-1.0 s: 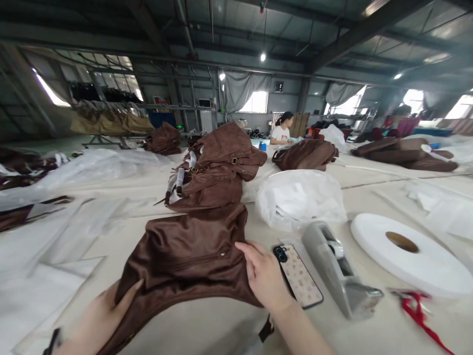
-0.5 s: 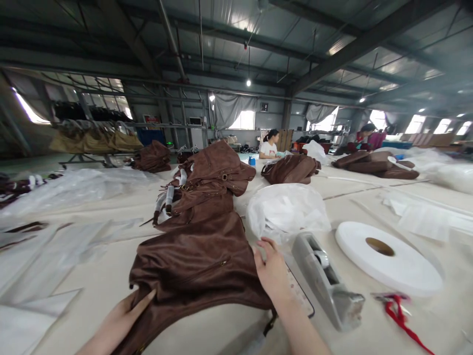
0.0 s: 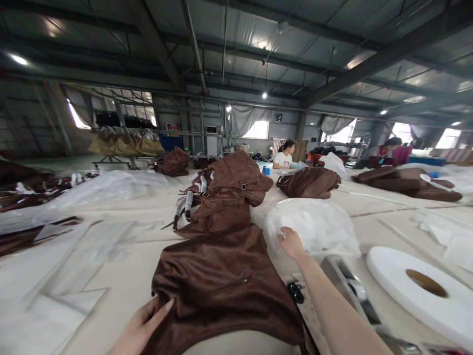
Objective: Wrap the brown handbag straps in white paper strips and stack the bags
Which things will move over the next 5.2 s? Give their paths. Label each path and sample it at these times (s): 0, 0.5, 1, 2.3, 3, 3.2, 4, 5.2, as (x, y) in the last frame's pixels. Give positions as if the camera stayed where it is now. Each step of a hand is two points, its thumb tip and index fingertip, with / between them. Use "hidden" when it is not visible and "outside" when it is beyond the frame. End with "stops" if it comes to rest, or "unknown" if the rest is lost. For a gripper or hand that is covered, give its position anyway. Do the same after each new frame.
brown leather handbag: (220, 286) (224, 288) (224, 288) (228, 297) (227, 298) (221, 306) (211, 320) (218, 308)
white paper strip: hidden (180, 341) outside outside outside outside hidden hidden
left hand: (173, 301)/(179, 302) (156, 305)/(152, 303) (146, 317)/(132, 334) outside outside (142, 353)/outside unknown
right hand: (280, 235)/(280, 230) outside unknown

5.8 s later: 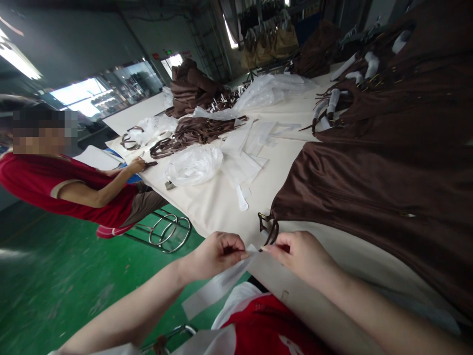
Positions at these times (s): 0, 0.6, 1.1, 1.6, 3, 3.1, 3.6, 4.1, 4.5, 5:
brown leather handbag: (383, 202) (377, 201) (383, 203) (385, 200) (393, 201) (395, 201) (395, 201) (393, 200) (392, 201) (384, 196)
white paper strip: (220, 283) (209, 295) (218, 287) (214, 286) (242, 251) (246, 245) (252, 240) (258, 236) (264, 231) (260, 225)
left hand: (251, 256)/(242, 261) (249, 249)/(240, 255) (259, 236)/(252, 243) (261, 232)/(251, 240) (273, 224)/(266, 229) (275, 222)/(265, 232) (276, 217)/(267, 229) (274, 215)/(270, 228) (271, 217)/(273, 220) (268, 216)/(267, 216)
right hand: (265, 247)/(278, 258) (273, 254)/(255, 229) (284, 235)/(273, 218) (282, 244)/(266, 223) (290, 228)/(280, 214) (289, 227)/(279, 215) (289, 229)/(281, 219) (285, 230)/(279, 210) (278, 222)/(277, 229) (271, 217)/(271, 223)

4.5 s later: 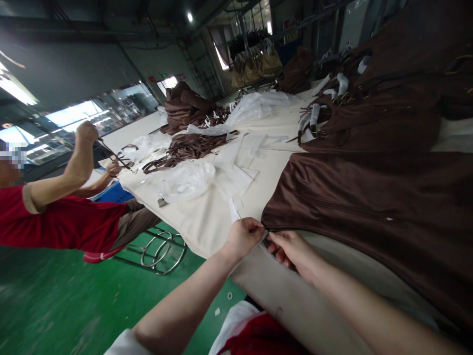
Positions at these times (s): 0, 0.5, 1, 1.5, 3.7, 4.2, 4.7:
brown leather handbag: (370, 207) (362, 202) (360, 203) (361, 203) hidden hidden (344, 200)
white paper strip: (255, 245) (251, 238) (232, 248) (217, 266) hidden hidden (234, 271)
piece of clear tape: hidden hidden hidden hidden hidden outside (304, 223)
left hand: (262, 230)/(264, 232) (258, 229)/(257, 228) (259, 230)/(261, 234) (257, 245)/(262, 230) unknown
right hand: (269, 234)/(268, 241) (261, 229)/(262, 236) (261, 228)/(261, 232) (261, 224)/(260, 234) unknown

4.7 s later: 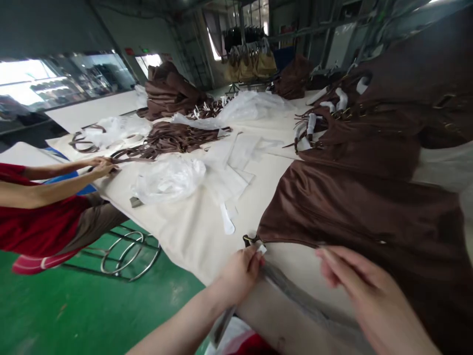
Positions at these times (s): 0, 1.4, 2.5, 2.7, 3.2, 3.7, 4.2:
brown leather handbag: (358, 222) (374, 230) (369, 234) (367, 232) (371, 235) (368, 233) (366, 233)
white paper strip: (233, 301) (242, 320) (237, 348) (235, 353) (258, 273) (212, 318) (263, 267)
left hand: (260, 253)/(262, 266) (266, 264)/(270, 274) (264, 270)/(265, 298) (265, 272)/(267, 300) (263, 275)/(267, 286) (261, 288)/(265, 264) (263, 270)/(265, 281)
right hand: (311, 251)/(303, 251) (264, 267)/(267, 276) (263, 270)/(265, 280) (262, 266)/(266, 279) (265, 255)/(271, 279) (265, 256)/(271, 275) (268, 263)/(273, 277)

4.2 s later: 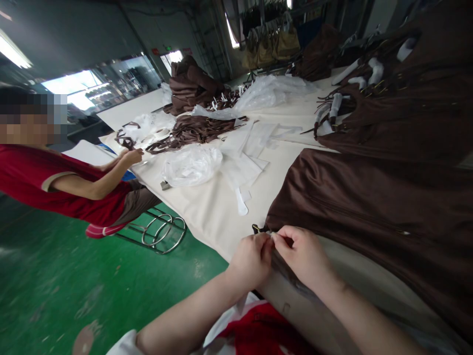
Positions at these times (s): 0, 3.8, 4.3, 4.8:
brown leather handbag: (381, 212) (351, 203) (369, 204) (369, 204)
left hand: (271, 243)/(272, 252) (292, 219)/(318, 219) (309, 229)/(326, 203) (306, 218)/(300, 193)

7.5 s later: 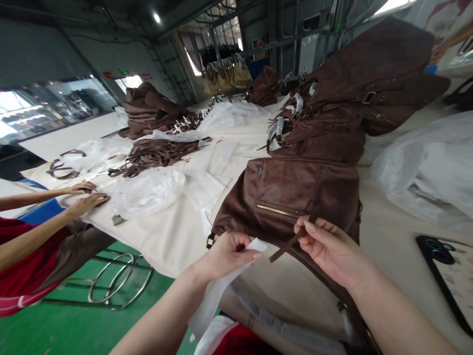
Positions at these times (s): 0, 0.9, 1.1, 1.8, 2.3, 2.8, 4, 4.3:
white paper strip: (222, 283) (229, 290) (229, 290) (242, 260) (239, 260) (240, 265) (261, 257) (260, 256)
left hand: (262, 255)/(254, 260) (271, 269)/(257, 272) (270, 273)/(258, 272) (285, 233)/(265, 243) (299, 232)/(282, 247) (293, 229)/(279, 246) (301, 226)/(283, 239) (298, 225)/(284, 237)
right hand: (305, 226)/(304, 227) (295, 224)/(292, 226) (295, 224)/(292, 228) (288, 233)/(284, 235) (298, 225)/(305, 242) (312, 223)/(301, 221) (316, 226)/(304, 215) (314, 225)/(302, 215)

